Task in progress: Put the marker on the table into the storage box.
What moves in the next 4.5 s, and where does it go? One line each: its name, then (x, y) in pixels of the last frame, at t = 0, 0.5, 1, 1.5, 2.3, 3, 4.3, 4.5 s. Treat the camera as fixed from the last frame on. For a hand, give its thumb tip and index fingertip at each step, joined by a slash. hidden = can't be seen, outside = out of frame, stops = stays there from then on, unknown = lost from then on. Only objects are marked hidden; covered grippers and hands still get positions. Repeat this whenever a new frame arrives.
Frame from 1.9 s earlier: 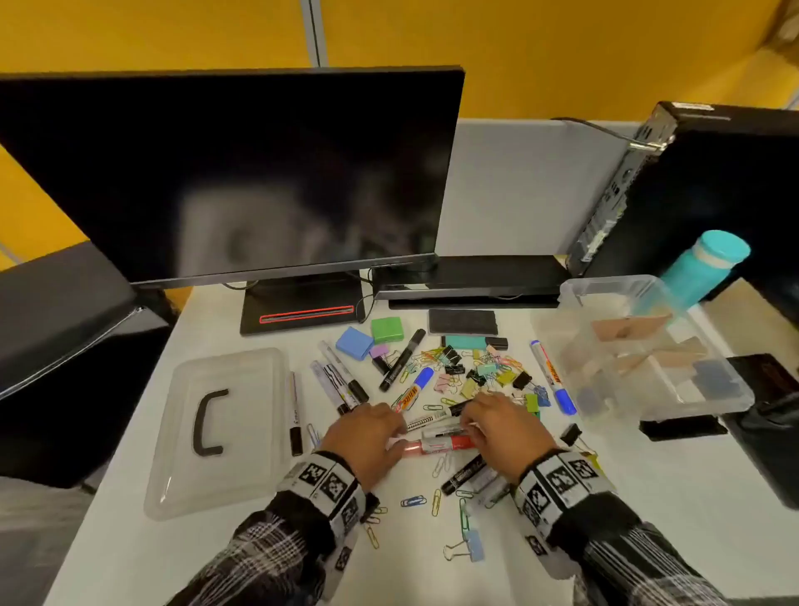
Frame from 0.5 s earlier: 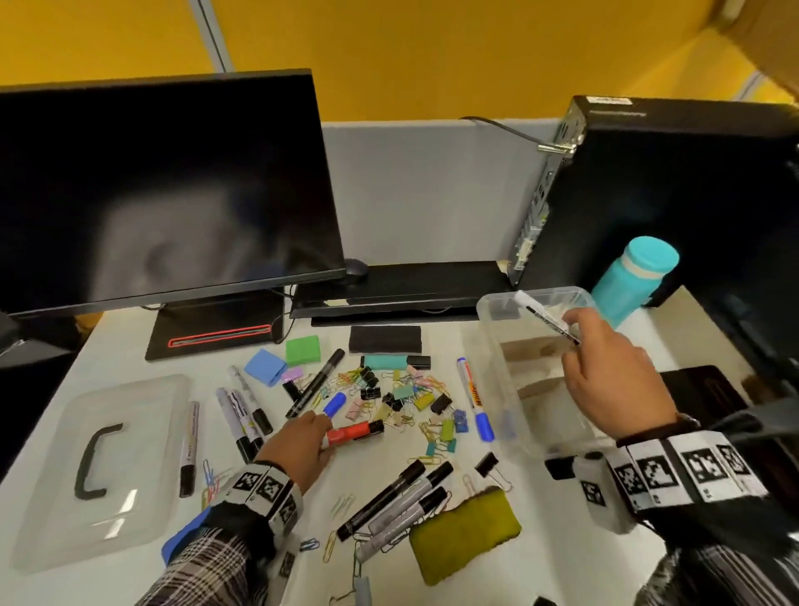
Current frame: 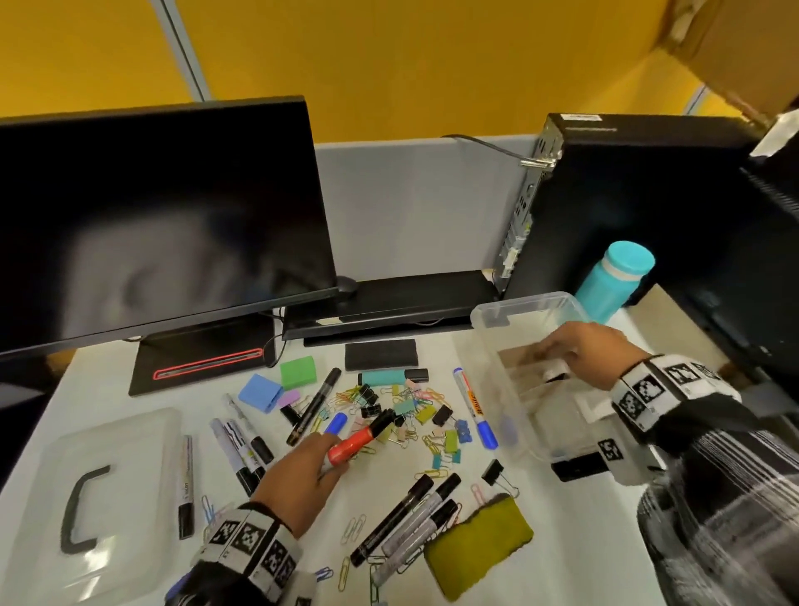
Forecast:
white marker with black cap: (557, 376) (540, 378) (540, 378) (540, 378) (540, 378) (540, 378) hidden hidden
red marker: (355, 442) (528, 354) (544, 340) hidden hidden hidden hidden hidden
black marker: (392, 520) hidden hidden hidden (397, 498) (320, 432) (486, 372) (542, 357)
white marker with blue cap: (332, 429) (332, 429) (332, 429) (332, 429) (332, 429) (328, 441) (510, 375) (556, 366)
pair of grey markers with black caps: (418, 530) (418, 530) (418, 530) (418, 530) (401, 545) (395, 456) (555, 377) hidden
left hand: (349, 458)/(347, 444) (516, 363)/(506, 361) (540, 355)/(528, 345) (547, 344)/(556, 340) (393, 511)/(384, 497) (321, 461)/(308, 439) (489, 381)/(481, 372) (529, 366)/(528, 350)
right hand: (564, 353)/(531, 358) (596, 400)/(618, 373) (600, 399)/(614, 372) (602, 401)/(615, 372) (423, 525)/(412, 507) (444, 475)/(404, 452) (604, 418)/(631, 386) (604, 415)/(629, 382)

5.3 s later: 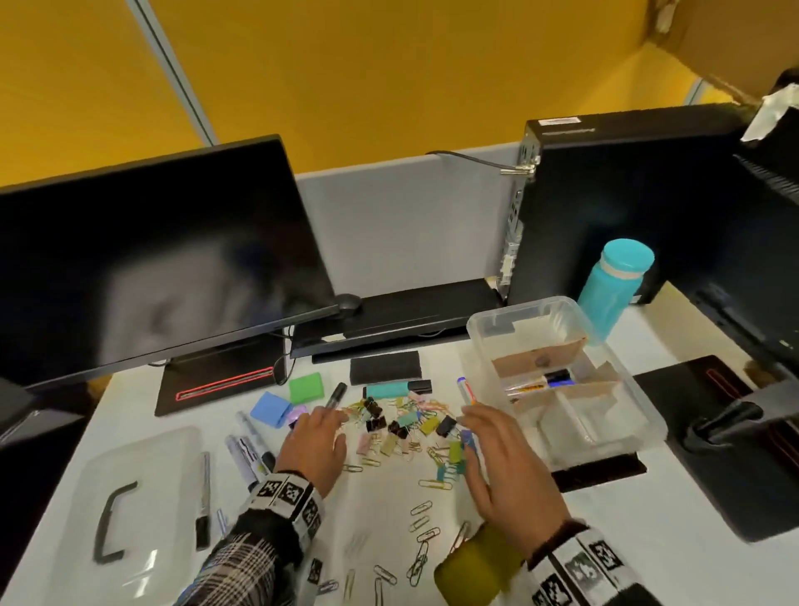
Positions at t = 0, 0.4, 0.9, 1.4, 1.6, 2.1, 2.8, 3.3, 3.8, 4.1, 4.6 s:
white marker with blue cap: (468, 394) (464, 390) (425, 376) (407, 376) (406, 382) (414, 385) (535, 354) (534, 385) hidden hidden hidden
teal highlighter with black cap: (396, 389) (396, 389) (396, 389) (387, 390) (388, 392) (393, 386) (525, 377) hidden hidden hidden hidden
black marker: (333, 400) (334, 404) (331, 406) (246, 434) (276, 439) (290, 449) (297, 428) (304, 445) (477, 373) (569, 363) (550, 376)
grey marker with black cap: (256, 440) (256, 440) (256, 440) (256, 440) (256, 440) (271, 455) (280, 439) (292, 454) (461, 381) (561, 375) (548, 383)
left hand: (344, 427)/(350, 411) (332, 426)/(323, 415) (326, 422)/(313, 418) (224, 451)/(225, 446) (256, 444)/(263, 434) (266, 444)/(280, 431) (291, 441)/(291, 438) (294, 467)/(299, 454) (462, 386)/(467, 366) (543, 367)/(542, 354) (411, 411)/(423, 398)
right hand: (464, 447)/(455, 416) (462, 436)/(472, 392) (429, 399)/(433, 383) (415, 395)/(417, 371) (413, 401)/(418, 376) (425, 408)/(427, 385) (549, 368)/(545, 352) (546, 374)/(533, 373) (596, 418)/(629, 384) (598, 415)/(631, 385) (574, 411)/(595, 371)

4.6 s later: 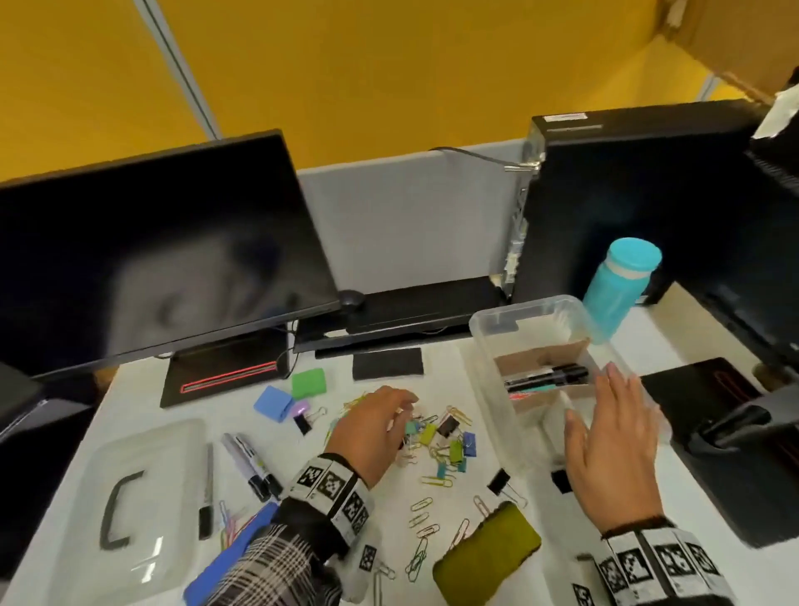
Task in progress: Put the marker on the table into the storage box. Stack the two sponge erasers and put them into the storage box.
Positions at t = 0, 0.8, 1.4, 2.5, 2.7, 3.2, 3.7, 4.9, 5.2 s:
pair of grey markers with black caps: (252, 466) (230, 459) (263, 418) (531, 374) (522, 382) (535, 373) hidden (535, 375) (535, 375)
grey marker with black cap: (206, 491) (209, 496) (223, 453) (364, 454) (362, 452) (385, 426) (557, 369) hidden hidden
blue sponge eraser: (231, 556) (231, 556) (231, 556) (231, 556) (231, 556) (231, 556) (231, 556) (249, 535) (232, 538)
olive-yellow sponge eraser: (487, 555) (487, 555) (487, 555) (487, 555) (487, 555) (487, 555) (487, 555) (430, 509) (440, 455)
left hand: (409, 409)/(421, 397) (173, 546)/(194, 520) (211, 456)/(221, 454) (353, 465)/(361, 457) (352, 462)/(360, 455) (382, 437)/(387, 421) (532, 382)/(542, 357) (279, 556)/(249, 491) (269, 515)/(250, 463)
right hand: (573, 412)/(594, 372) (241, 476)/(261, 451) (283, 434)/(281, 421) (546, 376)/(535, 375) (546, 371)/(528, 365) (572, 359)/(546, 355) (584, 402)/(612, 370) (431, 548)/(422, 485) (432, 427)/(414, 431)

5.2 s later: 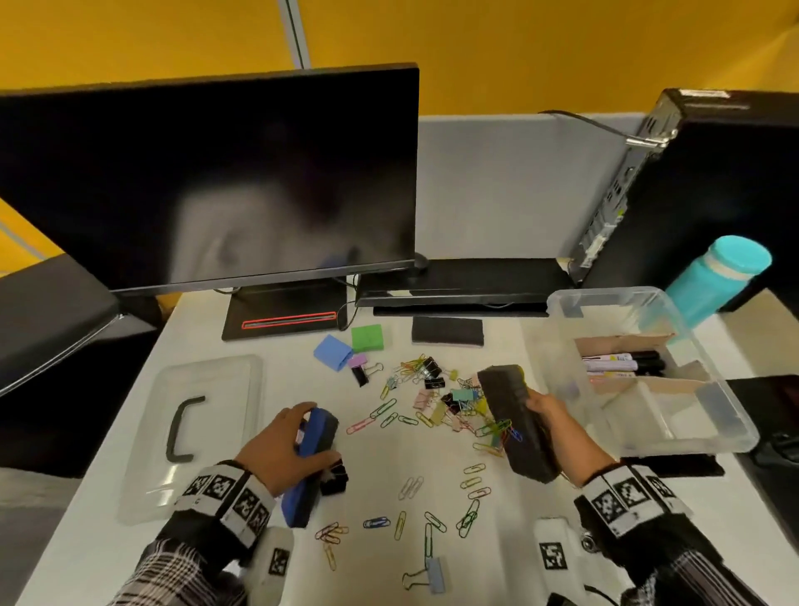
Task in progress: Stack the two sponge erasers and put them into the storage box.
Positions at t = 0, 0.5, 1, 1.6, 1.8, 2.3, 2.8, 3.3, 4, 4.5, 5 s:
blue sponge eraser: (310, 465) (331, 409) (371, 373) (379, 368) (371, 379) (373, 367) (375, 365) (375, 378) (375, 378) (356, 376) (343, 390)
olive-yellow sponge eraser: (518, 422) (477, 425) (384, 422) (398, 418) (407, 426) (395, 413) (398, 422) (416, 424) (426, 385) (418, 391) (446, 396)
left hand: (339, 451)/(318, 400) (337, 396)/(339, 356) (371, 373)/(381, 345) (377, 365)/(387, 338) (367, 361)/(376, 337) (372, 358)/(380, 332) (379, 353)/(381, 328) (371, 358)/(377, 330) (377, 361)/(380, 328) (365, 354)/(366, 328) (355, 357)/(353, 339)
right hand: (516, 394)/(494, 395) (464, 388)/(452, 400) (364, 457)/(376, 394) (379, 450)/(387, 391) (385, 461)/(391, 393) (377, 446)/(383, 383) (382, 454)/(388, 392) (394, 457)/(404, 403) (408, 387)/(405, 377) (400, 396)/(406, 390) (415, 363)/(424, 358)

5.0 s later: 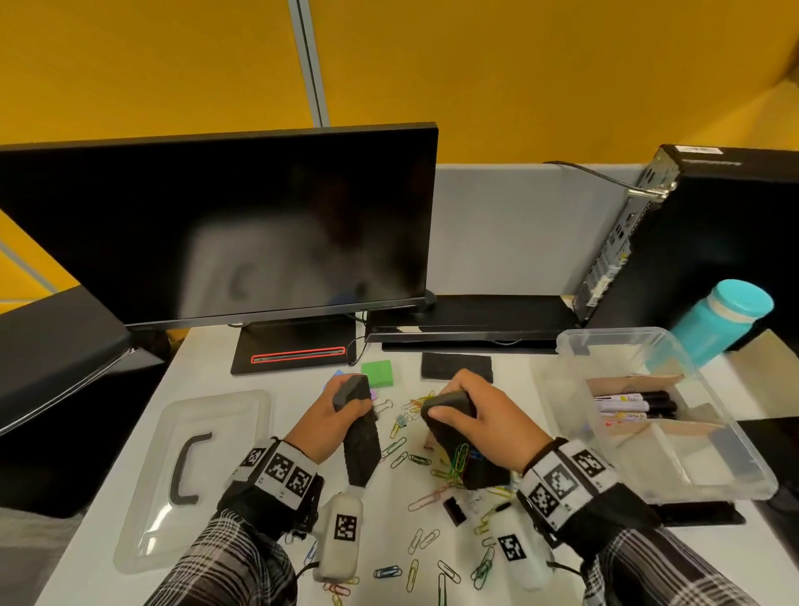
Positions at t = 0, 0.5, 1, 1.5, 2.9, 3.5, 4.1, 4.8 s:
blue sponge eraser: (358, 431) (375, 447) (357, 436) (342, 432) (403, 444) (514, 371) (600, 320) (634, 322)
olive-yellow sponge eraser: (464, 440) (404, 444) (374, 440) (358, 430) (416, 439) (517, 378) (599, 336) (636, 333)
black and pink sponge eraser: (456, 365) (456, 365) (456, 365) (456, 365) (437, 424) (512, 400) (595, 357) (634, 351)
left hand: (369, 396)/(367, 378) (403, 402)/(404, 381) (380, 398)/(370, 376) (355, 388)/(351, 374) (431, 407)/(435, 359) (508, 356)/(503, 325) (572, 292)/(554, 310) (624, 354)/(610, 314)
right hand: (432, 404)/(440, 399) (402, 384)/(384, 378) (380, 468)/(375, 413) (444, 412)/(438, 407) (416, 438)/(432, 406) (513, 427)/(514, 365) (622, 368)/(609, 305) (663, 354)/(642, 311)

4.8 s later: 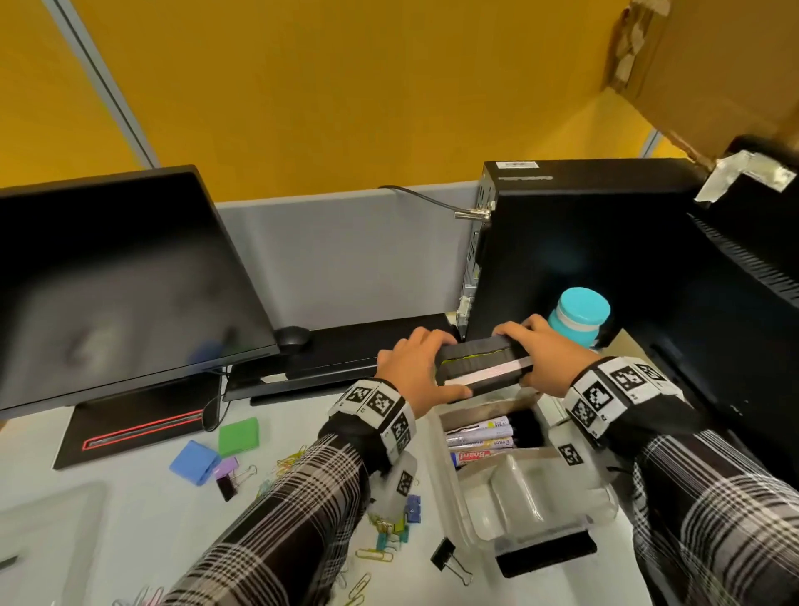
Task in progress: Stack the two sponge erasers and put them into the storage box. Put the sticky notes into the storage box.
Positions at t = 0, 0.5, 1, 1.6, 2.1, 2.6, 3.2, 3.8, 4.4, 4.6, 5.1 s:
blue sponge eraser: (479, 349) (478, 360) (478, 369) (469, 387) (470, 388) (474, 396) (457, 389) (457, 389) hidden hidden hidden
olive-yellow sponge eraser: (482, 361) (481, 372) (479, 381) (470, 396) (473, 396) (476, 403) (459, 397) (459, 397) hidden hidden hidden
black and pink sponge eraser: (486, 377) (485, 390) (483, 396) (473, 402) hidden hidden (459, 403) (459, 403) hidden hidden hidden
green sticky note block: (238, 436) (238, 436) (238, 436) (238, 436) (238, 436) (238, 436) (238, 436) (252, 428) (469, 375) (461, 389) (444, 408)
blue sticky note block: (195, 462) (195, 462) (195, 462) (195, 462) (195, 462) (195, 462) (195, 462) (196, 469) (256, 455) (261, 472) (342, 452)
left hand: (470, 387)/(457, 342) (463, 401)/(456, 350) (457, 403)/(452, 361) (459, 395)/(442, 407) (464, 391)/(445, 404) (462, 394)/(453, 392) (157, 479)/(180, 434) (181, 475)/(203, 450) (245, 477)/(251, 414) (257, 486)/(261, 432) (343, 466)/(325, 414)
right hand: (511, 378)/(489, 334) (516, 391)/(491, 346) (498, 399)/(505, 351) (489, 375)/(493, 382) unknown

